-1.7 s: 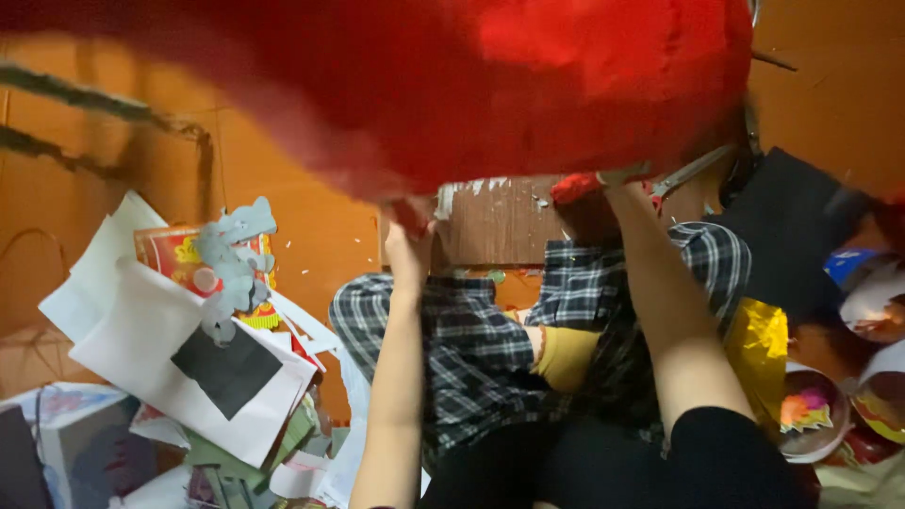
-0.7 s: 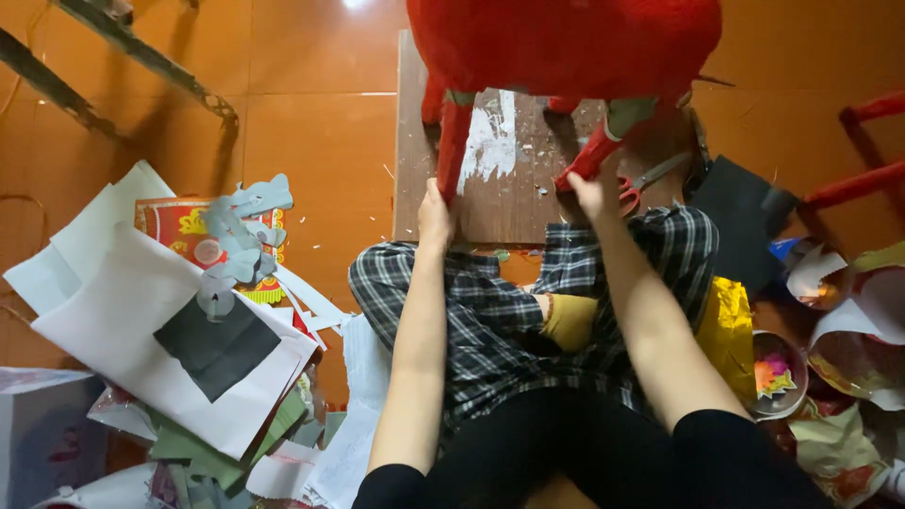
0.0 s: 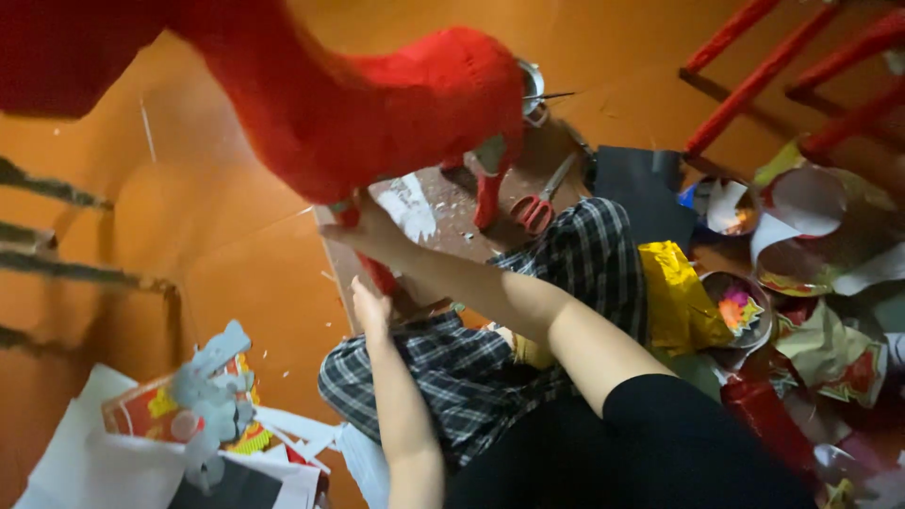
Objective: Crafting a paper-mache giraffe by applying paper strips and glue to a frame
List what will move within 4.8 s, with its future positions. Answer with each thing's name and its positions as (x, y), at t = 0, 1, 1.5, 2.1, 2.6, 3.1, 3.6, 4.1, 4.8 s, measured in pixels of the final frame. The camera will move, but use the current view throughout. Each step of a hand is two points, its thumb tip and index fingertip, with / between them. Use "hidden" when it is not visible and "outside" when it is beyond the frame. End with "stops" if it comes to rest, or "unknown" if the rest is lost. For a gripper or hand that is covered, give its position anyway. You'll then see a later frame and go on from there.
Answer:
red paper-mache animal: (396, 116) hidden hidden outside outside hidden hidden hidden hidden
green paper-covered animal frame: (50, 254) (50, 254) (50, 254) (50, 254) (50, 254) (50, 254) (50, 254) (54, 280) (39, 194)
left hand: (384, 295)/(355, 272) (439, 252)/(435, 263) (439, 251)/(436, 263) (442, 243)/(440, 255) (435, 257)/(429, 262) (359, 364)/(357, 360) (315, 347)/(309, 346) (77, 267)/(37, 300) (152, 231)/(129, 222)

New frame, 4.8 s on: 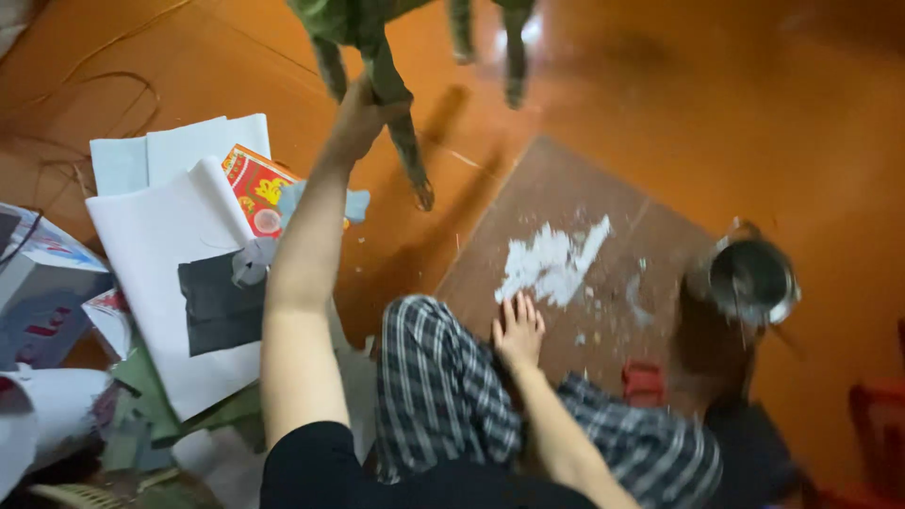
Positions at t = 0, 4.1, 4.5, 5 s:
green paper-covered animal frame: (389, 17) (550, 373) stops
bundle of multicolored paper strips: hidden outside outside (546, 442)
left hand: (408, 107)/(403, 84) (432, 311)/(402, 324) (500, 411)/(506, 402) (541, 507)/(536, 478)
right hand: (496, 320)/(510, 293) outside outside (563, 453)/(561, 419)

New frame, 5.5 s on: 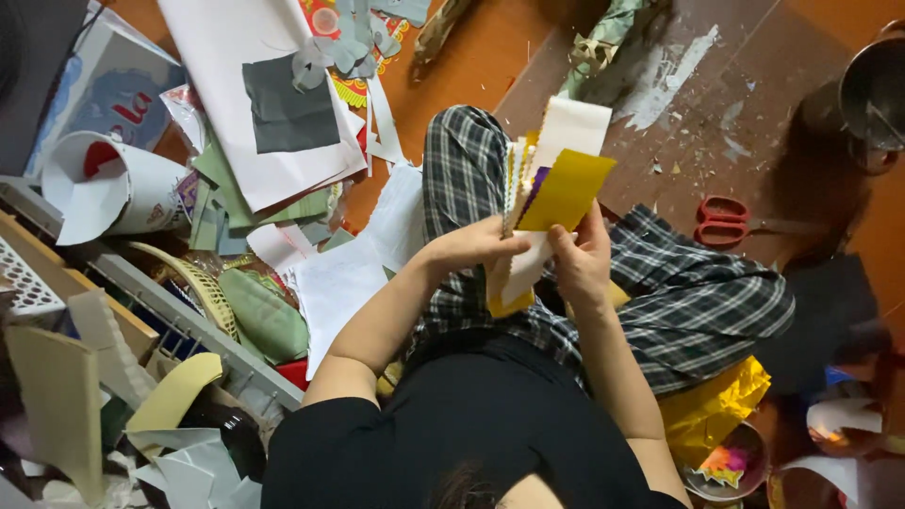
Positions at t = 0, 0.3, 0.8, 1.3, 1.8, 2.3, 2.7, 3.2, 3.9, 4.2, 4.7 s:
bundle of multicolored paper strips: (540, 205) (528, 230) (513, 234) (517, 265) (538, 256) (530, 270) (536, 273) (544, 252) (546, 245) (549, 253) (557, 250)
small folded bunch of yellow and white strips: hidden hidden hidden hidden hidden hidden (641, 218) (757, 180) (757, 202) stops
left hand: (537, 245)/(529, 249) (525, 243)/(520, 262) (500, 210)/(523, 230) (511, 200)/(549, 220) (525, 210)/(553, 239) (543, 237)/(550, 252) (549, 252)/(557, 267) (544, 260)/(562, 262) (536, 222)/(566, 230) (545, 227)/(567, 233) (554, 283)/(565, 254)
right hand: (551, 226)/(577, 186) (531, 232)/(575, 185) (526, 277)/(549, 206) (606, 226)/(582, 197) (555, 261)/(563, 243) (596, 218)/(600, 218) (661, 197)/(667, 201) (760, 204)/(754, 199) (699, 228)/(698, 220) (589, 247)/(600, 239) (590, 256)/(620, 225)

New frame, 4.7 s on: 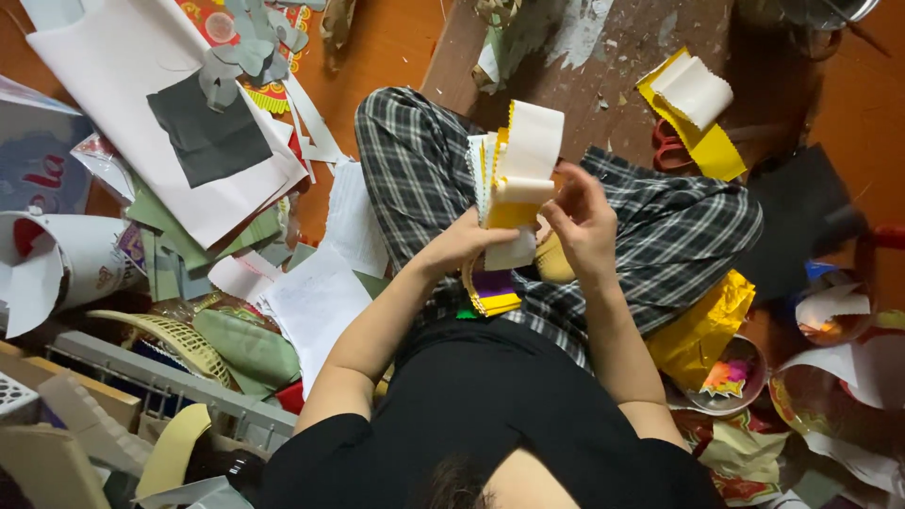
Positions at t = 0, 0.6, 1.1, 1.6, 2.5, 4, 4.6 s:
bundle of multicolored paper strips: (509, 209) (504, 220) (506, 223) (505, 225) (503, 221) (517, 245) (516, 244)
large bunch of long yellow paper strips: hidden (541, 196) (548, 240) (529, 238) (520, 241) (593, 172) (636, 126)
left hand: (516, 242)/(520, 211) (518, 241)/(521, 211) (514, 231)/(516, 213) (515, 238)/(522, 214) (509, 240)/(520, 211) (515, 247)/(518, 235) (506, 252)/(518, 233)
right hand: (540, 207)/(562, 167) (534, 210)/(557, 188) (523, 237)/(529, 218) (518, 231)/(526, 209) (506, 229)/(522, 211) (603, 144)/(608, 140) (659, 95)/(677, 86)

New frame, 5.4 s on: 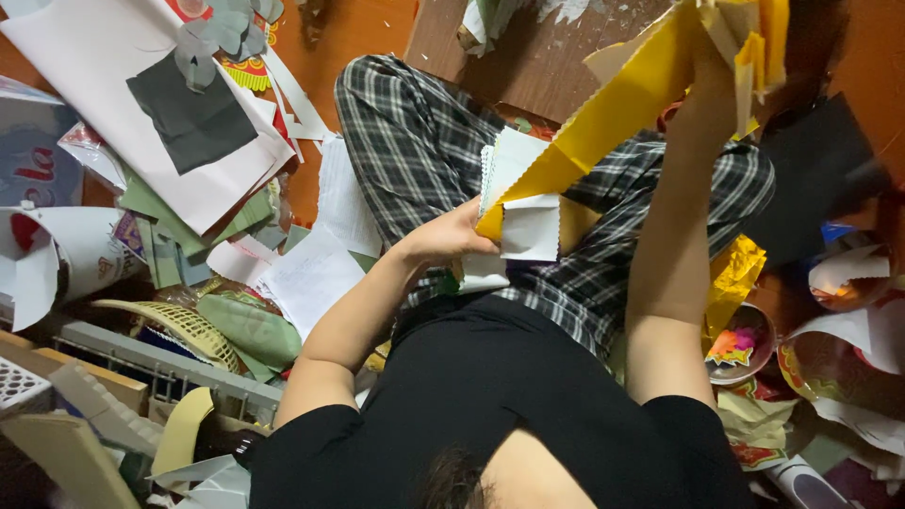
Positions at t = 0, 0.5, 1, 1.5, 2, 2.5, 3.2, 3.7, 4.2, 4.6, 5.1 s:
bundle of multicolored paper strips: (512, 219) (507, 196) (472, 174) (459, 163) (449, 155) (469, 142) (365, 166) (218, 207) (211, 246) (206, 272) (206, 272)
large bunch of long yellow paper strips: (665, 71) (732, 72) (749, 119) (747, 204) (634, 247) (543, 239) (661, 137) (704, 31) (739, 24) (827, 62) (811, 56)
left hand: (488, 254)/(513, 201) (494, 221)/(510, 195) (459, 181)/(471, 169) (442, 156)/(454, 132) (411, 130)/(449, 127) (498, 192)/(495, 156) (321, 137)/(349, 113) (164, 242)/(174, 222) unknown
right hand: (702, 32)/(685, 34) (833, 46)/(821, 57) (817, 100)/(834, 95) (837, 217)/(843, 230) (659, 230)/(630, 238) (513, 224)/(513, 198) (694, 113)/(710, 109) (722, 32)/(731, 16) (752, 31)/(756, 23) (836, 66)/(844, 57) (841, 84)/(831, 75)

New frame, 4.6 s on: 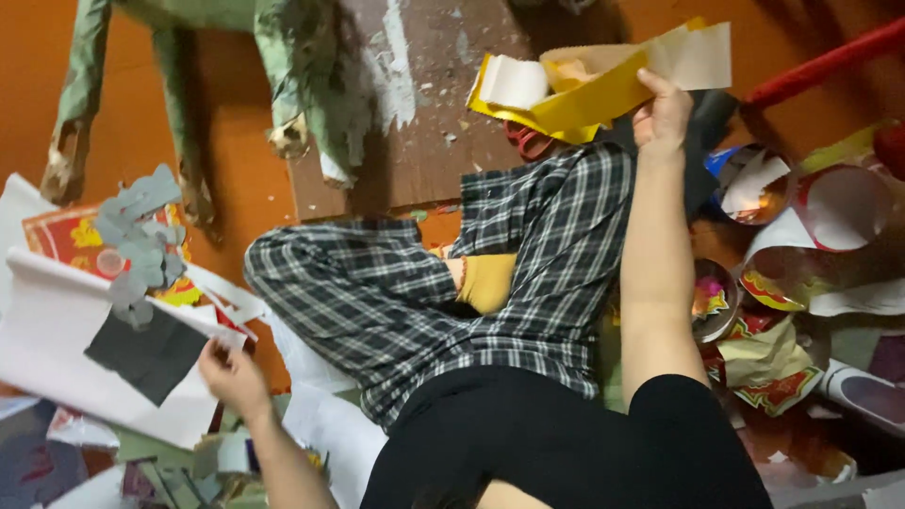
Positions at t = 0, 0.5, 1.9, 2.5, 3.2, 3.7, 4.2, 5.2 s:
large bunch of long yellow paper strips: (629, 82) (625, 74) (617, 112) stops
single white-backed yellow paper strip: hidden hidden (752, 41) (438, 259) (489, 250) (458, 264) (446, 306) (623, 374)
left hand: (233, 351)/(216, 337) (310, 258)/(308, 247) (317, 256)/(319, 251) (435, 287)/(428, 250) (429, 317)/(433, 279) (456, 306)/(443, 273) (450, 346)/(442, 295) (453, 300)/(455, 280)
right hand: (644, 74)/(647, 64) (667, 74)/(658, 69) (707, 92)/(707, 99) (491, 309)/(489, 278) (553, 219)/(544, 229) (471, 267)/(467, 260) (500, 248)/(495, 208) (712, 268)/(715, 265)

